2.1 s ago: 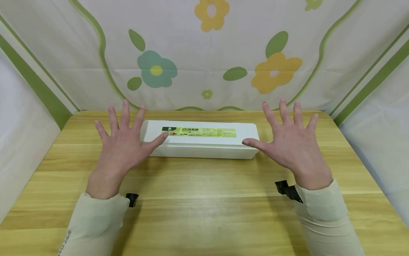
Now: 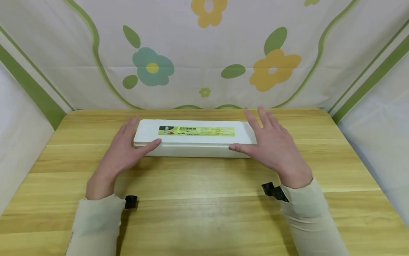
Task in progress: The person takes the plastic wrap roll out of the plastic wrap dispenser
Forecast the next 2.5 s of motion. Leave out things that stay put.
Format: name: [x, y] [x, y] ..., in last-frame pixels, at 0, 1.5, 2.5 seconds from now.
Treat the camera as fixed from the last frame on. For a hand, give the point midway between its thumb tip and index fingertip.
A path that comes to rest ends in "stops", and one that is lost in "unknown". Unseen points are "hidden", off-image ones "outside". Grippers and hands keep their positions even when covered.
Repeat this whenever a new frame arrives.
left hand: [146, 127] [149, 138] [148, 137]

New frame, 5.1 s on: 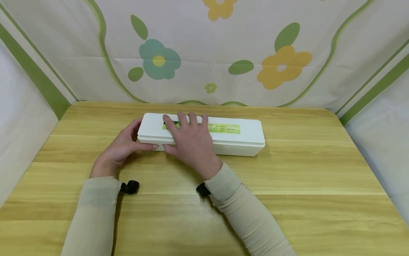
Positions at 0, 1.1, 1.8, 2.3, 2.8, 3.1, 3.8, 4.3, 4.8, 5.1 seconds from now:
right hand: [164, 130] [163, 131] [161, 131] [161, 130] [159, 130] [159, 132] [161, 132] [194, 133] [219, 135] [227, 134]

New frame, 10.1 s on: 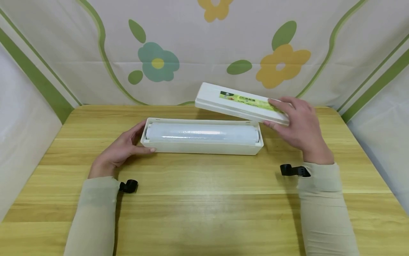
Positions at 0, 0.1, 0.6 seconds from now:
white dispenser lid with green label: [249, 104] [255, 104] [264, 116]
right hand: [269, 112] [273, 113] [279, 123]

